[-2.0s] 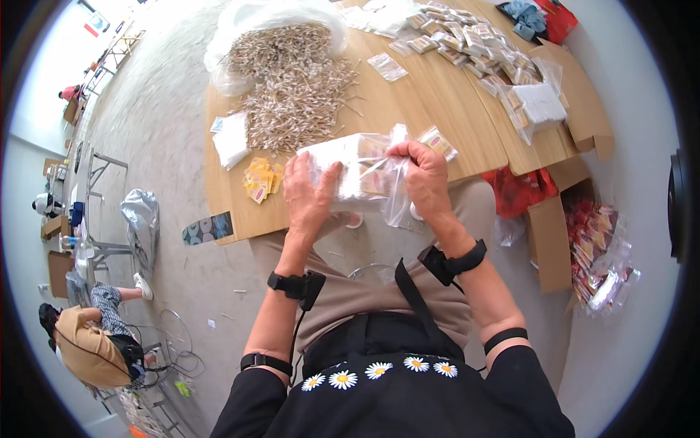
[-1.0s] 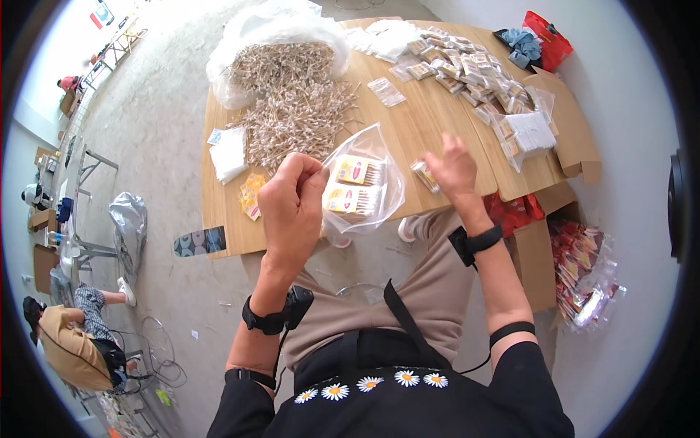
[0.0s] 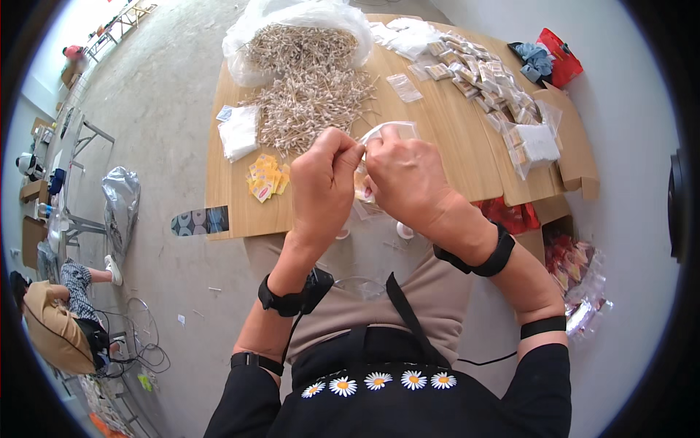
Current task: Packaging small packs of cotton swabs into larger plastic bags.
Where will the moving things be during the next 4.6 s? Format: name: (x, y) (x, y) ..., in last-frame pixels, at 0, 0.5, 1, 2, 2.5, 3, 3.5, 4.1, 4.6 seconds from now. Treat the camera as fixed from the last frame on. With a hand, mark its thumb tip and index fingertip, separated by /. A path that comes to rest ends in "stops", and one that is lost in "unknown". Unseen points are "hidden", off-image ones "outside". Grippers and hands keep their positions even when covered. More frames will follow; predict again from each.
large clear zip bag of swab packs: (377, 170) (373, 172) (373, 167) (360, 182) (366, 176) (369, 169) (379, 165) stops
small cotton swab pack: (365, 175) (371, 162) hidden hidden hidden hidden hidden hidden hidden
small cotton swab pack: hidden hidden hidden (460, 83) (467, 128) (466, 157) (433, 165) (429, 161) (422, 180)
left hand: (357, 146)/(351, 154) (359, 151)/(356, 158) (330, 154)/(329, 163) (323, 170)/(319, 171) (326, 162)/(324, 166) (328, 150)/(327, 156) (341, 144)/(341, 149) stops
right hand: (378, 178)/(380, 166) (379, 162)/(376, 159) (442, 120)/(444, 121) (447, 98)/(457, 90) (463, 158)/(474, 139) (463, 172)/(478, 159) (433, 188)/(446, 171) (428, 184)/(442, 169) (421, 203)/(439, 185)

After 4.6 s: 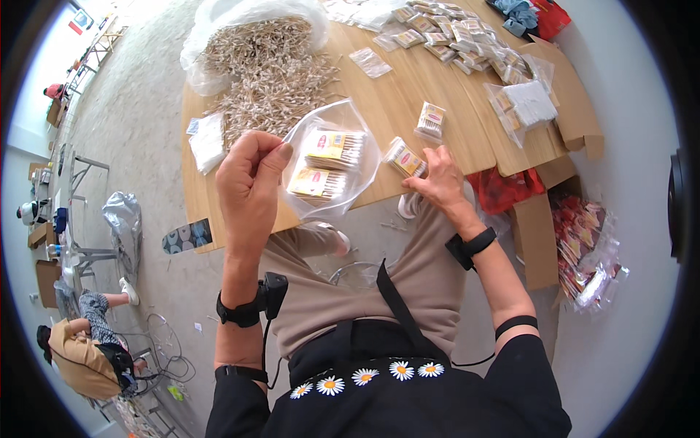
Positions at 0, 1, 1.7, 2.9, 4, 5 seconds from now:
large clear zip bag of swab packs: (329, 160) (335, 160) (335, 162) (322, 167) (327, 167) (339, 184)
small cotton swab pack: (405, 159) (411, 166) (409, 111) (332, 164) (329, 148) hidden
left hand: (285, 147)/(285, 153) (295, 149)/(292, 155) (296, 148)/(293, 153) (293, 146)/(293, 153) (297, 143)/(296, 149) (399, 181)/(387, 171)
right hand: (406, 184)/(424, 161) (416, 161)/(422, 150) (407, 150)/(426, 132) (342, 173)/(352, 145) (348, 160)/(353, 133) (402, 149)/(397, 109)

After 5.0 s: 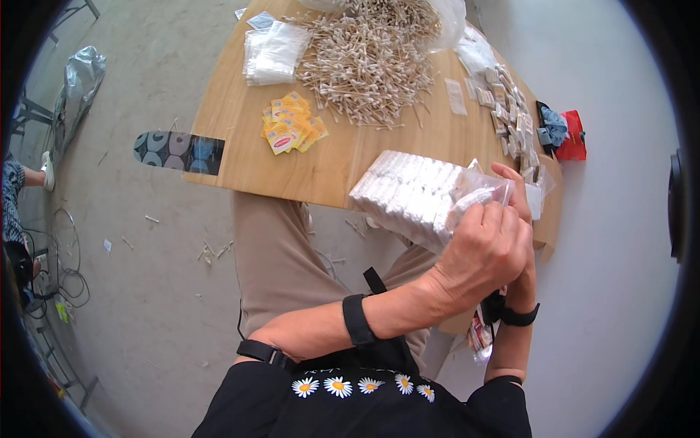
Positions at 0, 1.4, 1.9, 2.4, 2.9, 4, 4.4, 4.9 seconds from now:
large clear zip bag of swab packs: (421, 199) (461, 206) (435, 202) (434, 199) (436, 198) (441, 199) (445, 202) (436, 194)
small cotton swab pack: hidden hidden hidden (433, 179) (422, 166) hidden hidden hidden
small cotton swab pack: hidden hidden (479, 207) (479, 207) (479, 207) (426, 194) (468, 181) (433, 191)
left hand: (504, 240)/(504, 231) (442, 159)/(453, 156) (422, 148)/(429, 141) (440, 137)/(429, 140) (443, 141)/(431, 147) (438, 146)/(431, 153) (442, 148)/(435, 151) (439, 144)/(432, 147)
right hand: (485, 204)/(497, 173) (432, 202)/(434, 177) (416, 192)/(415, 180) (433, 215)/(448, 200) (438, 187)/(436, 183) (435, 201)/(436, 186) (460, 203)/(474, 191) (442, 223)/(451, 204)

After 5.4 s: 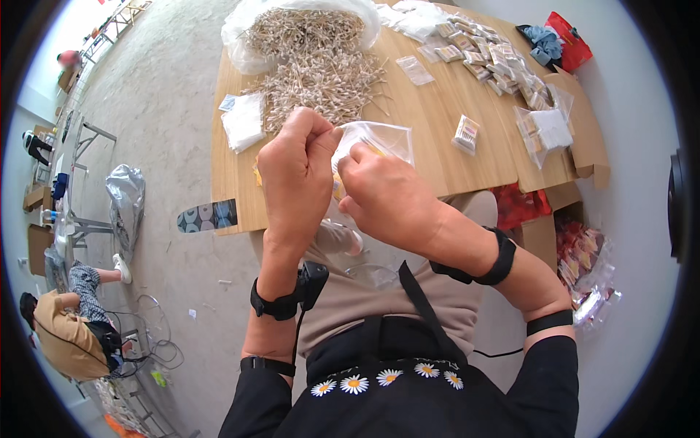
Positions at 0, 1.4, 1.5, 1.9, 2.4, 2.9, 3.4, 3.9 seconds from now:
large clear zip bag of swab packs: (366, 164) (367, 177) (365, 176) (372, 174) (362, 168) (362, 166) (378, 172) (372, 174)
small cotton swab pack: (466, 134) (463, 135) (462, 132) (457, 140) (362, 150) (366, 140) hidden hidden
left hand: (333, 131)/(326, 139) (327, 137)/(325, 145) (325, 138)/(323, 146) (336, 134)/(332, 141) (344, 129)/(336, 136) (350, 133)/(342, 139) (359, 159)/(358, 145) (365, 163)/(370, 157)
right hand: (351, 201)/(351, 180) (460, 138)/(477, 134) (451, 140)/(474, 138) (458, 152)/(471, 143) (383, 174)/(388, 152) (377, 165)/(379, 149) (405, 184)/(421, 201) (380, 198)/(387, 207)

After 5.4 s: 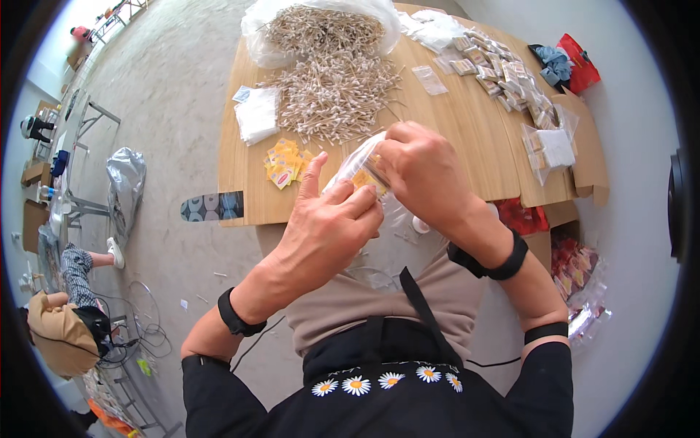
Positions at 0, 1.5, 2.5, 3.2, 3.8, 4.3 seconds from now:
large clear zip bag of swab packs: (362, 175) (415, 195) (402, 176) (396, 172) stops
left hand: (368, 232)/(373, 210) (333, 202)/(330, 191) (356, 177)/(355, 171) (370, 178)/(341, 150) (389, 181)/(350, 141) (398, 184)/(363, 141)
right hand: (388, 168)/(391, 164) (470, 175)/(464, 163) (449, 164)/(444, 162) (443, 162)/(440, 162) (442, 163)/(439, 162) (440, 162)/(437, 167)

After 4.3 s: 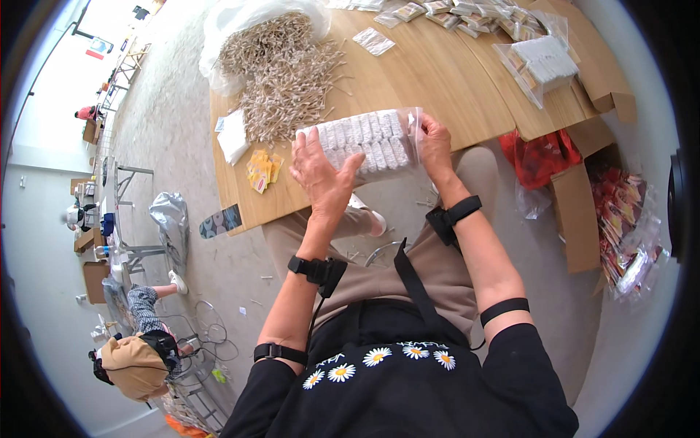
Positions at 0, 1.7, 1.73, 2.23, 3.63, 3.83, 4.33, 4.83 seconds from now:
large clear zip bag of swab packs: (359, 146) (358, 151) (358, 151) (360, 150) (359, 150) (360, 150) (353, 151) (301, 152)
left hand: (361, 157)/(312, 130) (314, 136)/(300, 132) (314, 137)/(299, 132) (333, 137)/(297, 124) (371, 133)/(327, 107) (383, 134)/(342, 102) (327, 157)/(293, 136) (276, 150)/(270, 132)
right hand: (410, 119)/(411, 125) (412, 125)/(410, 124) (412, 126)/(409, 124) (412, 126)/(410, 126) (412, 129)/(411, 131) (411, 128)/(411, 130) (408, 123)/(404, 127) (317, 108)/(300, 102)

